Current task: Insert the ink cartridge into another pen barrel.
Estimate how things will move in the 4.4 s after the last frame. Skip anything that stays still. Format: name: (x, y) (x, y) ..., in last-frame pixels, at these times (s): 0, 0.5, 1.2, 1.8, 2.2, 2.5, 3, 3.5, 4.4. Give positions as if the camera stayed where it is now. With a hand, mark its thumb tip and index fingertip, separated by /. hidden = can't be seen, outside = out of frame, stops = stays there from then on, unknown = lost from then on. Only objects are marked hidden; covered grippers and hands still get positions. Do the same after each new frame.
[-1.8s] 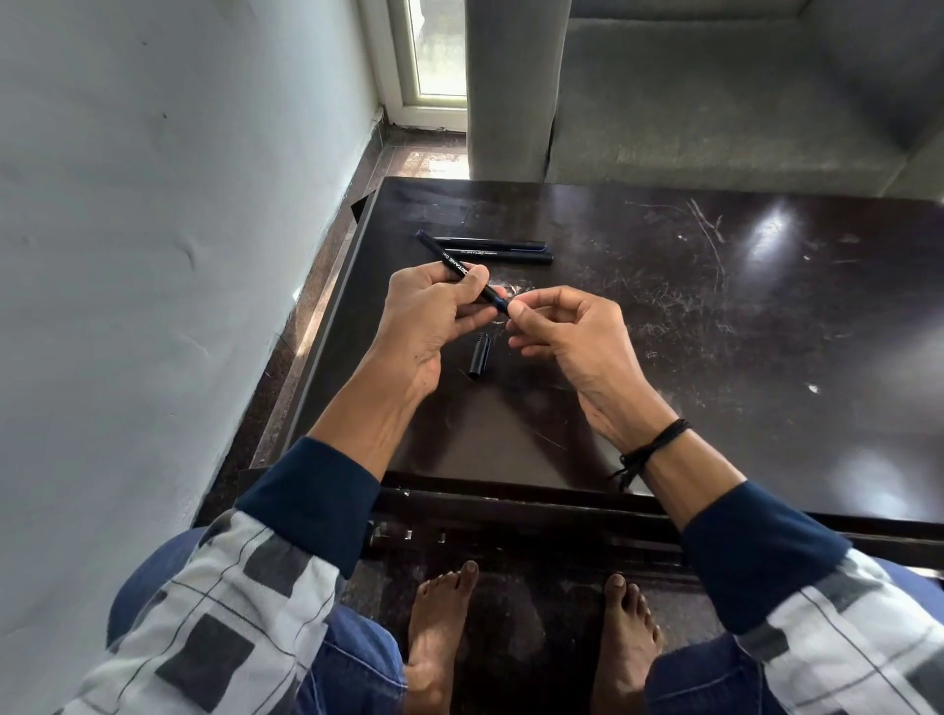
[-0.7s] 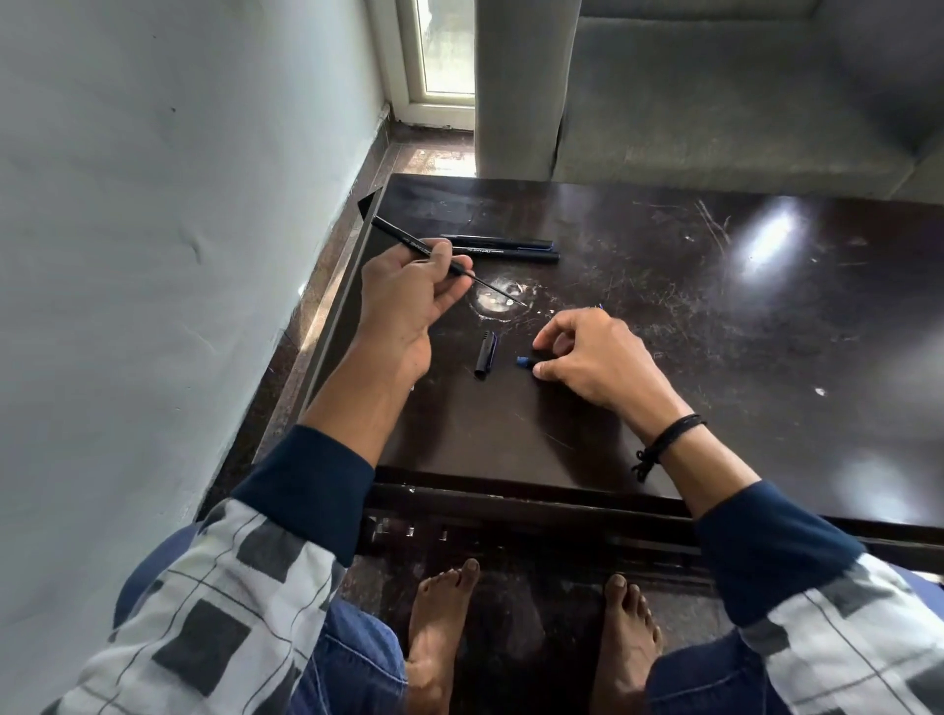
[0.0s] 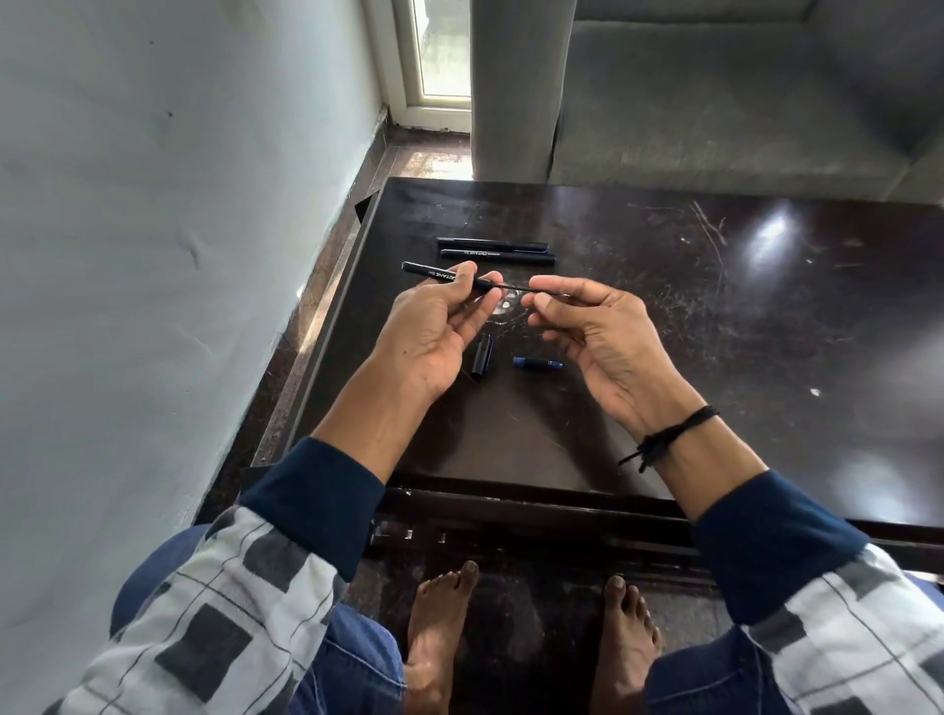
black pen barrel: (448, 276) (430, 263) (425, 259) (363, 228) (374, 225) (365, 223) (362, 211) (424, 238) (412, 241)
black ink cartridge: (516, 288) (591, 275) (634, 361) (629, 361) (625, 362) (625, 362) (625, 362) hidden hidden
blue ink cartridge: hidden hidden hidden (415, 342) (415, 342) (416, 355) (431, 296) (485, 268) (477, 278)
left hand: (476, 273)/(474, 271) (459, 266)/(462, 266) (457, 262)/(460, 261) (397, 228)/(399, 227) (407, 224)/(412, 227) (399, 225)/(404, 226) (398, 210)/(401, 215) (456, 244)/(461, 248) (442, 243)/(448, 247)
right hand: (537, 304)/(533, 286) (622, 239)/(621, 244) (611, 318)/(622, 317) (533, 313)/(527, 314) (432, 382)/(399, 362) (423, 375)/(401, 376) (435, 296)/(423, 292) (506, 274)/(497, 269) (497, 293)/(498, 288)

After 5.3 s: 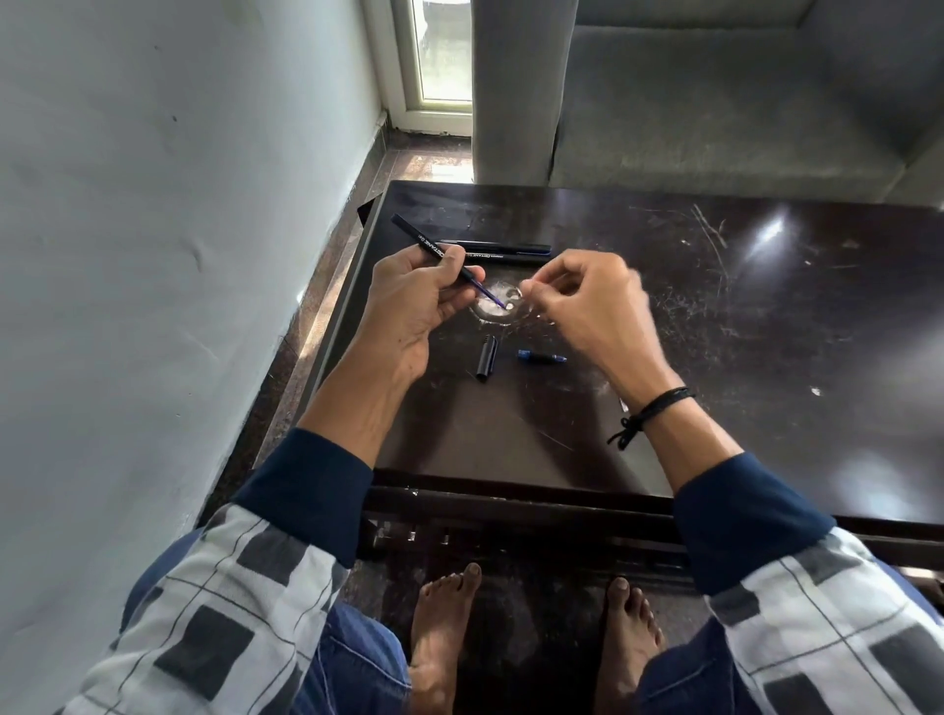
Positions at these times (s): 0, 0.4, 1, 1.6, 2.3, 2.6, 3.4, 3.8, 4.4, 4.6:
black pen barrel: (434, 248) (431, 247) (432, 247) (430, 247) (428, 246) (428, 246) (448, 255) (458, 263) stops
blue and black pen tip section: (541, 357) (541, 357) (541, 357) (541, 357) (516, 339) (515, 318) (502, 309) (499, 306) stops
black ink cartridge: hidden (634, 383) (608, 374) (606, 400) stops
left hand: (464, 252)/(467, 255) (459, 251)/(464, 252) (461, 252)/(464, 252) (458, 251)/(461, 251) (457, 251)/(460, 251) (455, 250)/(460, 250) (475, 261)/(480, 263) (487, 272)/(491, 278) stops
right hand: (523, 285)/(534, 292) (589, 334)/(604, 321) (607, 330)/(608, 320) (577, 315)/(586, 313) (519, 349)/(523, 341) (512, 329)/(524, 324) (506, 315)/(513, 313) (503, 315)/(511, 310) (501, 308)/(510, 304) (505, 303)/(507, 304)

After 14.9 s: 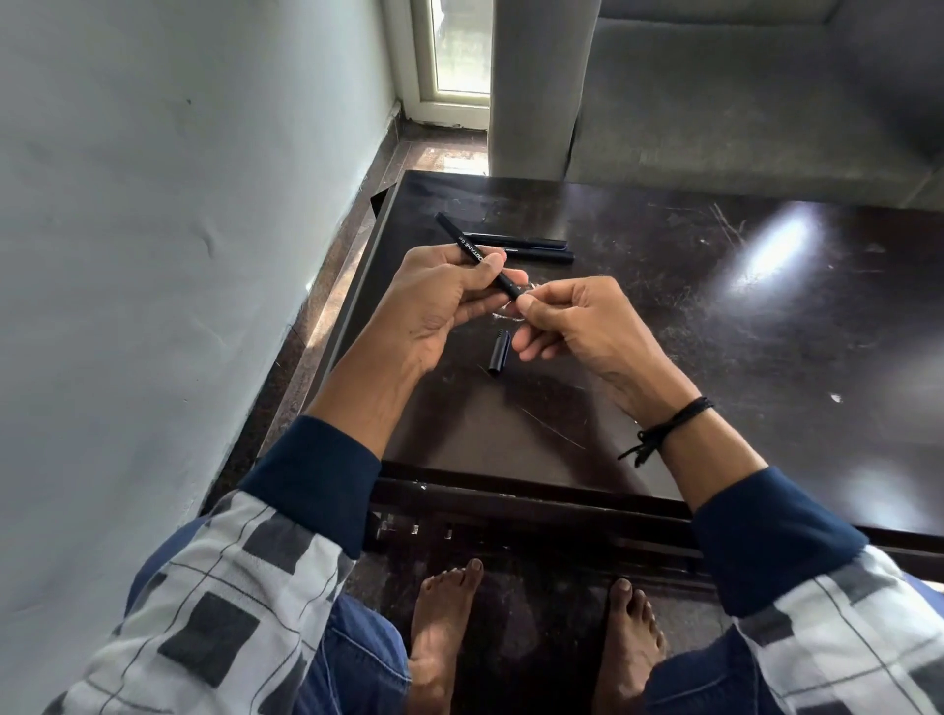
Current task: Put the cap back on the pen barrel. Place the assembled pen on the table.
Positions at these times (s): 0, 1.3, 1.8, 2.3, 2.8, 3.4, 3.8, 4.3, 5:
black pen barrel: (470, 249) (440, 240) (454, 245) (471, 254) (475, 260) (476, 256) (489, 253) (510, 252) (506, 258)
black pen cap: (499, 352) (533, 303) (528, 300) (526, 297) (531, 302) (539, 294) (557, 274) (574, 262) (557, 263)
left hand: (499, 262)/(508, 263) (471, 242)/(475, 241) (482, 250)/(489, 250) (500, 263)/(504, 263) (505, 273)/(508, 276) (508, 266)/(510, 274) (458, 237)/(425, 228) (460, 264)/(456, 245) (462, 259)/(458, 240)
right hand: (521, 300)/(512, 317) (535, 311)/(534, 300) (531, 308)/(531, 296) (528, 306)/(529, 293) (537, 313)/(536, 303) (541, 303)/(539, 292) (562, 281)/(568, 273) (587, 274)/(591, 255) (554, 275)/(570, 259)

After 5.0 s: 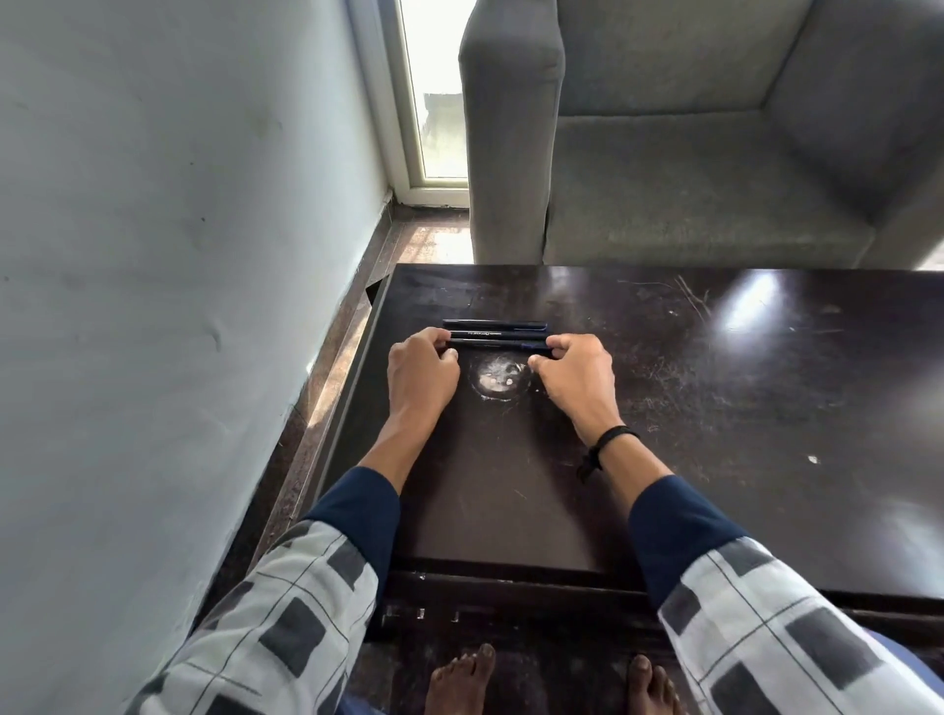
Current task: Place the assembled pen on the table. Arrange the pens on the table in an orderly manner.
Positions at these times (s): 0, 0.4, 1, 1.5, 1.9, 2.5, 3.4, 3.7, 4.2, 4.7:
black pen barrel: (490, 345) (490, 345) (491, 346) (491, 346) (491, 346) (491, 346) (492, 348) (540, 423) (578, 438) (591, 461)
black ink cartridge: (620, 467) (620, 467) (620, 467) (617, 446) (544, 459) (438, 447) (442, 441) stops
pair of blue ink cartridges: (610, 470) (610, 470) (610, 470) (612, 443) (535, 446) (428, 441) stops
pair of black pens: (496, 329) (496, 329) (496, 329) (496, 329) (496, 329) (496, 329) (488, 337) (532, 412) (568, 412) (568, 427)
left hand: (450, 348)/(445, 330) (443, 348)/(447, 336) (446, 343)/(447, 336) (468, 405)/(470, 401) (434, 406)/(436, 397) (412, 402)/(414, 390) (421, 383)/(429, 375) (500, 414)/(505, 403) (566, 459)/(564, 431) (578, 455)/(567, 408)
right hand: (535, 357)/(550, 341) (555, 352)/(546, 342) (583, 353)/(575, 348) (604, 430)/(607, 417) (533, 431)/(531, 420) (434, 426)/(434, 417) (515, 345)/(489, 328) (576, 408)/(525, 395) (597, 386)/(598, 374) (572, 397)/(582, 365)

